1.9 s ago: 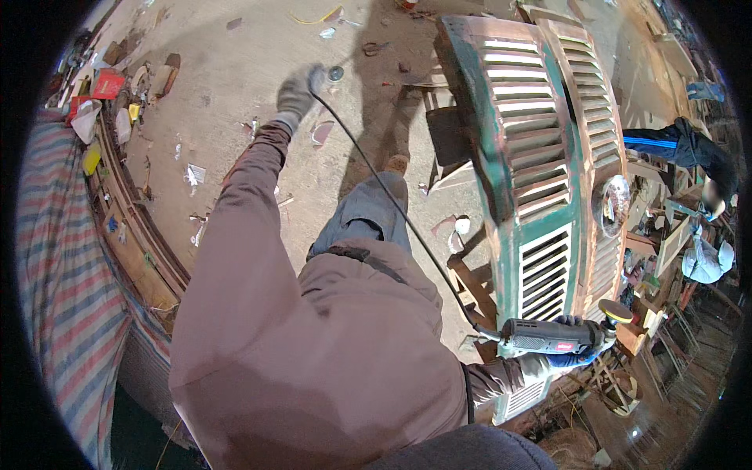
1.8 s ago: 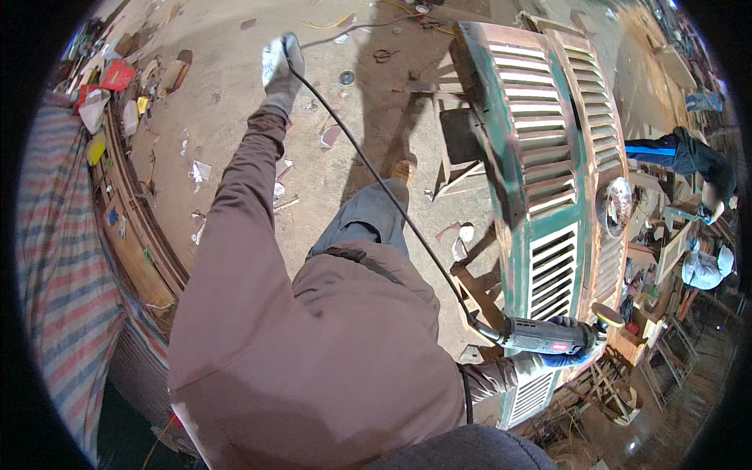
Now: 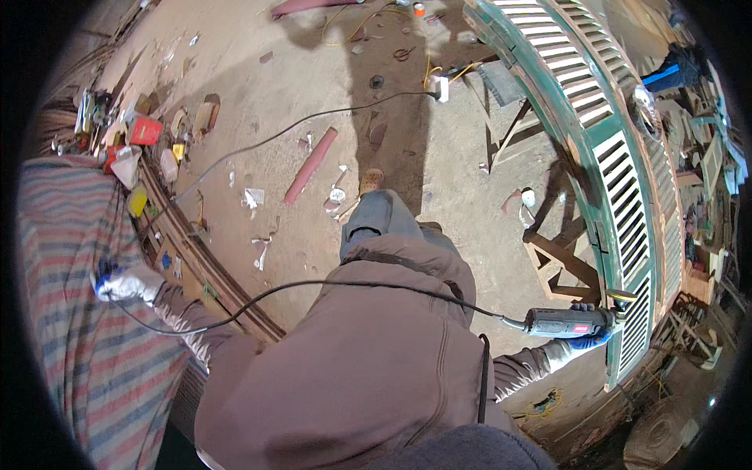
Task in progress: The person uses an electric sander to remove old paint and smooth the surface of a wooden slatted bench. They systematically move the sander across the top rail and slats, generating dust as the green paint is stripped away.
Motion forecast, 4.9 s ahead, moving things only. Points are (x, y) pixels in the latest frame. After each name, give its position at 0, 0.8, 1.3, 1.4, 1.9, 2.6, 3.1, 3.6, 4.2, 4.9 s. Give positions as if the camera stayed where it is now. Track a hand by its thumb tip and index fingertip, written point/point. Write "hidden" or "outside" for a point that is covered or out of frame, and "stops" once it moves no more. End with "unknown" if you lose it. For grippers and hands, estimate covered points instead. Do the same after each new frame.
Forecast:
electric disc sander: (576, 322) (596, 294) (563, 129) (555, 111) (574, 164) (533, 63) (505, 30) (504, 40) (519, 56) (508, 35)
black power cord: (241, 309) (481, 218) outside stops
left hand: (99, 248)/(108, 237) (458, 160)/(454, 157) (534, 117)/(525, 147) (543, 100)/(537, 128) (598, 150)/(582, 171) (548, 52)/(546, 71) (513, 25)/(518, 35) (520, 28)/(522, 48) (531, 41)/(529, 63) (520, 25)/(520, 43)
right hand: (611, 325)/(604, 303) (623, 268)/(630, 271) (556, 116)/(582, 129) (545, 95)/(572, 110) (577, 160)/(592, 173) (529, 60)/(552, 71) (506, 28)/(526, 34) (510, 43)/(534, 49) (515, 52)/(541, 65) (505, 34)/(530, 43)

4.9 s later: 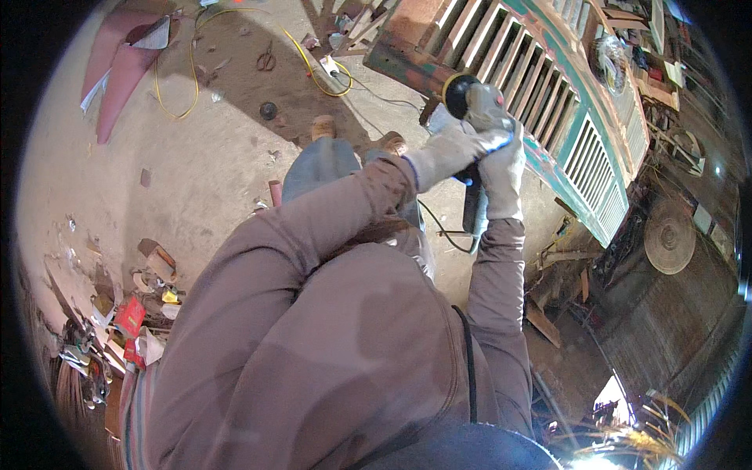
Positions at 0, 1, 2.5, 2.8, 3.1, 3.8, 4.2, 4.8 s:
electric disc sander: (481, 129) (439, 90) (515, 171) (476, 132) (488, 148) (472, 135) (505, 168) (476, 140)
left hand: (505, 133)/(500, 143) (462, 98)/(460, 101) (537, 182)/(521, 189) (495, 141)/(489, 150) (509, 160)/(503, 168) (493, 148)/(484, 152) (528, 180)/(516, 187) (497, 161)/(489, 165)
right hand: (475, 127)/(507, 114) (435, 91)/(467, 72) (508, 164)/(534, 162) (474, 132)/(505, 122) (485, 152)/(517, 141) (465, 140)/(505, 131) (497, 166)/(524, 164) (467, 148)/(506, 139)

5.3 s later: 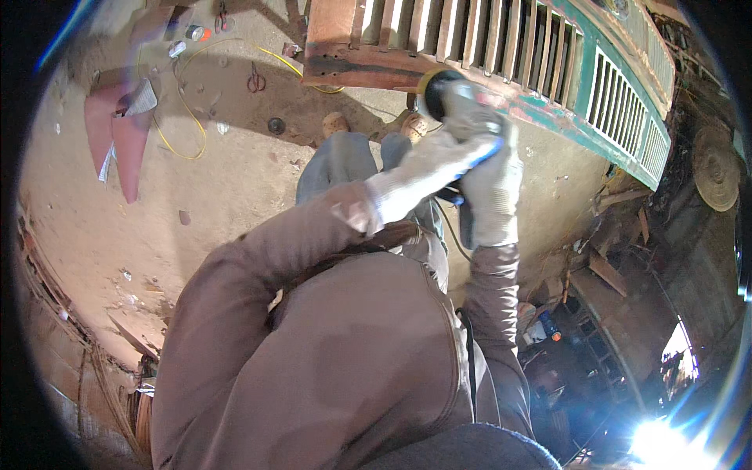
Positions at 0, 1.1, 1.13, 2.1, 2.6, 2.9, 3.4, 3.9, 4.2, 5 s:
electric disc sander: (464, 122) (522, 152) (518, 147) (543, 137) (563, 136) (555, 137) (564, 142) (583, 147) (605, 160) (589, 152)
left hand: (490, 147)/(482, 152) (544, 170)/(529, 166) (540, 168)/(525, 163) (572, 158)/(564, 158) (585, 156)/(574, 155) (573, 155)/(563, 153) (588, 162)/(576, 158) (602, 165)/(593, 165) (620, 175)/(608, 176) (609, 170)/(599, 169)
right hand: (461, 136)/(493, 117) (512, 156)/(534, 145) (509, 153)/(531, 143) (542, 144)/(561, 135) (560, 140)/(578, 135) (553, 145)/(574, 133) (566, 154)/(582, 142) (581, 155)/(598, 146) (600, 161)/(611, 157) (584, 154)/(596, 149)

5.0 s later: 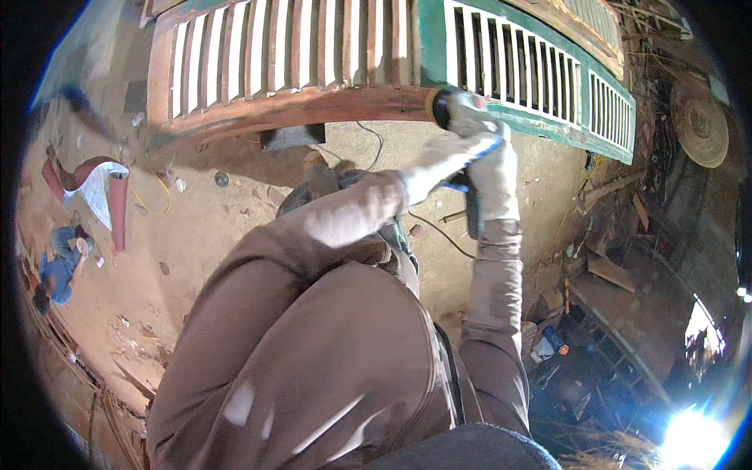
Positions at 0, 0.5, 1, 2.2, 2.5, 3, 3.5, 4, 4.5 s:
electric disc sander: (469, 129) (524, 134) (584, 150) (522, 138) (553, 147) (588, 166) (559, 141) (547, 144) (589, 156)
left hand: (489, 139)/(489, 146) (544, 144)/(535, 148) (602, 161)/(595, 165) (542, 149)/(536, 151) (571, 160)/(561, 165) (606, 174)/(595, 178) (578, 152)/(568, 155) (563, 157)/(554, 154) (607, 165)/(596, 166)
right hand: (466, 135)/(490, 124) (516, 140)/(541, 128) (580, 156)/(590, 147) (512, 152)/(540, 125) (545, 158)/(563, 139) (585, 170)/(594, 163) (551, 146)/(567, 134) (542, 153)/(558, 135) (588, 159)/(596, 151)

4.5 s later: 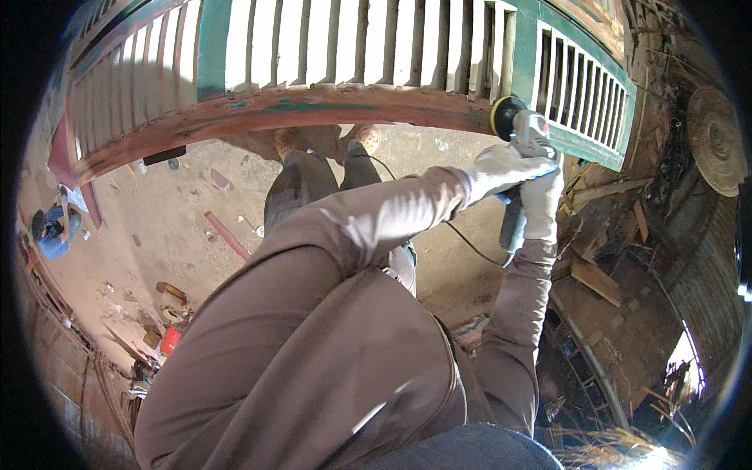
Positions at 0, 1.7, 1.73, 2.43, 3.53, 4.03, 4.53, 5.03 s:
electric disc sander: (525, 150) (258, 129) (269, 128) (318, 116) (528, 149) (488, 139) (510, 148) (275, 90)
left hand: (547, 167)/(537, 166) (262, 145)/(292, 137) (274, 148)/(302, 142) (332, 142)/(350, 136) (549, 165)/(532, 174) (504, 164)/(508, 156) (536, 168)/(524, 164) (283, 89)/(311, 78)
right hand: (525, 154)/(543, 144) (275, 141)/(299, 99) (282, 143)/(307, 101) (322, 137)/(364, 99) (519, 150)/(540, 146) (488, 158)/(516, 139) (503, 152)/(527, 134) (279, 108)/(292, 56)

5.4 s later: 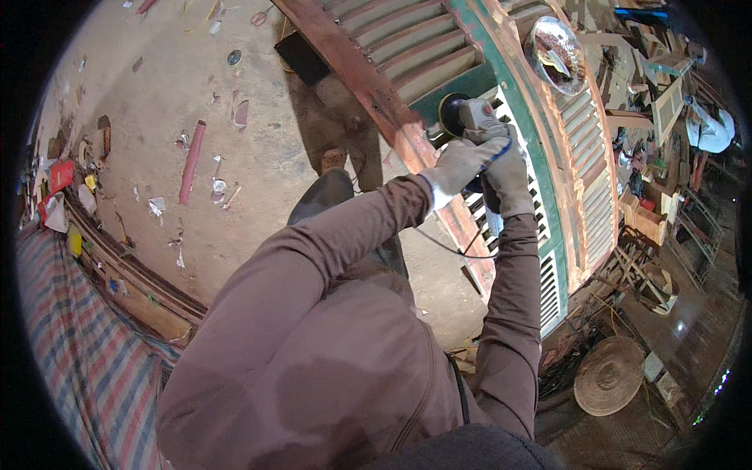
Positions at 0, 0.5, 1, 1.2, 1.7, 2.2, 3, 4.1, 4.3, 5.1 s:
electric disc sander: (479, 132) (518, 105) (477, 124) (461, 129) (522, 104) (450, 127) (453, 120) (513, 93) (526, 86) (510, 110)
left hand: (503, 149)/(502, 143) (548, 112)/(539, 122) (494, 129)/(489, 140) (481, 138)/(476, 145) (542, 117)/(538, 122) (474, 136)/(475, 133) (481, 127)/(484, 129) (540, 98)/(533, 117) (548, 98)/(537, 116) (532, 121)/(529, 123)
right hand: (484, 145)/(505, 124) (522, 110)/(525, 102) (478, 136)/(490, 107) (467, 143)/(479, 113) (521, 115)/(528, 100) (460, 141)/(475, 111) (463, 137)/(477, 107) (520, 100)/(531, 86) (524, 92)/(532, 77) (511, 125)/(522, 107)

